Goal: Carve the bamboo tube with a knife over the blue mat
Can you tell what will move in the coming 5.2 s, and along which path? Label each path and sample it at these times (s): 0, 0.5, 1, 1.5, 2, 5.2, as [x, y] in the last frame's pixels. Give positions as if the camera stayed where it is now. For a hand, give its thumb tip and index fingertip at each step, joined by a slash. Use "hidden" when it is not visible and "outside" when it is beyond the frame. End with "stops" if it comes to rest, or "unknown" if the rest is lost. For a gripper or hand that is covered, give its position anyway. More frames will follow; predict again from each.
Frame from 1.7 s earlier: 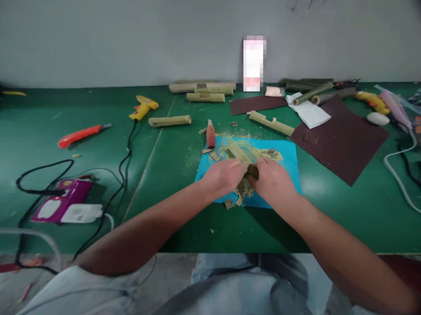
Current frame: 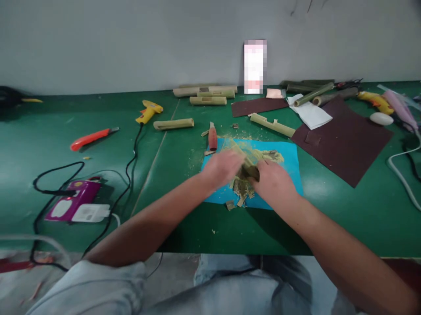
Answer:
left hand: [243, 162]/[245, 161] [249, 169]/[252, 165] [240, 159]/[244, 155] stops

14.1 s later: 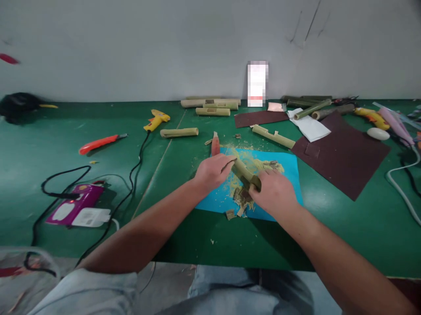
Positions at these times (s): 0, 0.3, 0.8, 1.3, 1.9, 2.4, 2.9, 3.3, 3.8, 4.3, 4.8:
small folded piece of brown sandpaper: [230, 162] [229, 161] [228, 159] [228, 164] [228, 167] [230, 169] [230, 167] [225, 162] [230, 167] [231, 172] [232, 174]
left hand: [232, 163]/[236, 158] [231, 163]/[235, 158] [228, 160]/[231, 158] [230, 165]/[234, 158] [233, 170]/[233, 167] [234, 171]/[234, 168] [234, 170]/[233, 167] [229, 164]/[230, 161] [232, 170]/[235, 165] [234, 175]/[236, 172] [235, 174]/[236, 172]
right hand: [255, 183]/[258, 185] [255, 182]/[258, 183] [264, 182]/[263, 178] [250, 179]/[252, 169] [242, 180]/[243, 175] [241, 179]/[243, 177] [241, 179]/[243, 177] [242, 180]/[243, 177] [241, 182]/[244, 180] stops

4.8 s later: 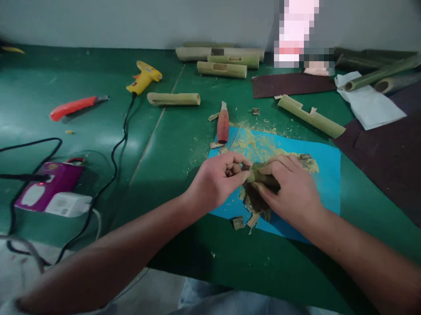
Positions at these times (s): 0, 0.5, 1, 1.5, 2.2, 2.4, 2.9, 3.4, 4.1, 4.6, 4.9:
small folded piece of brown sandpaper: [244, 169] [245, 161] [239, 151] [233, 163] [235, 180] [237, 179] [235, 173] [240, 168] [241, 166] stops
left hand: [249, 171]/[250, 167] [248, 168]/[249, 163] [244, 156]/[245, 146] [240, 165]/[240, 165] [247, 184]/[250, 180] [247, 184]/[250, 180] [243, 173]/[243, 173] [245, 171]/[247, 168] [248, 169]/[252, 165] [249, 167]/[256, 158] [249, 167]/[257, 156]

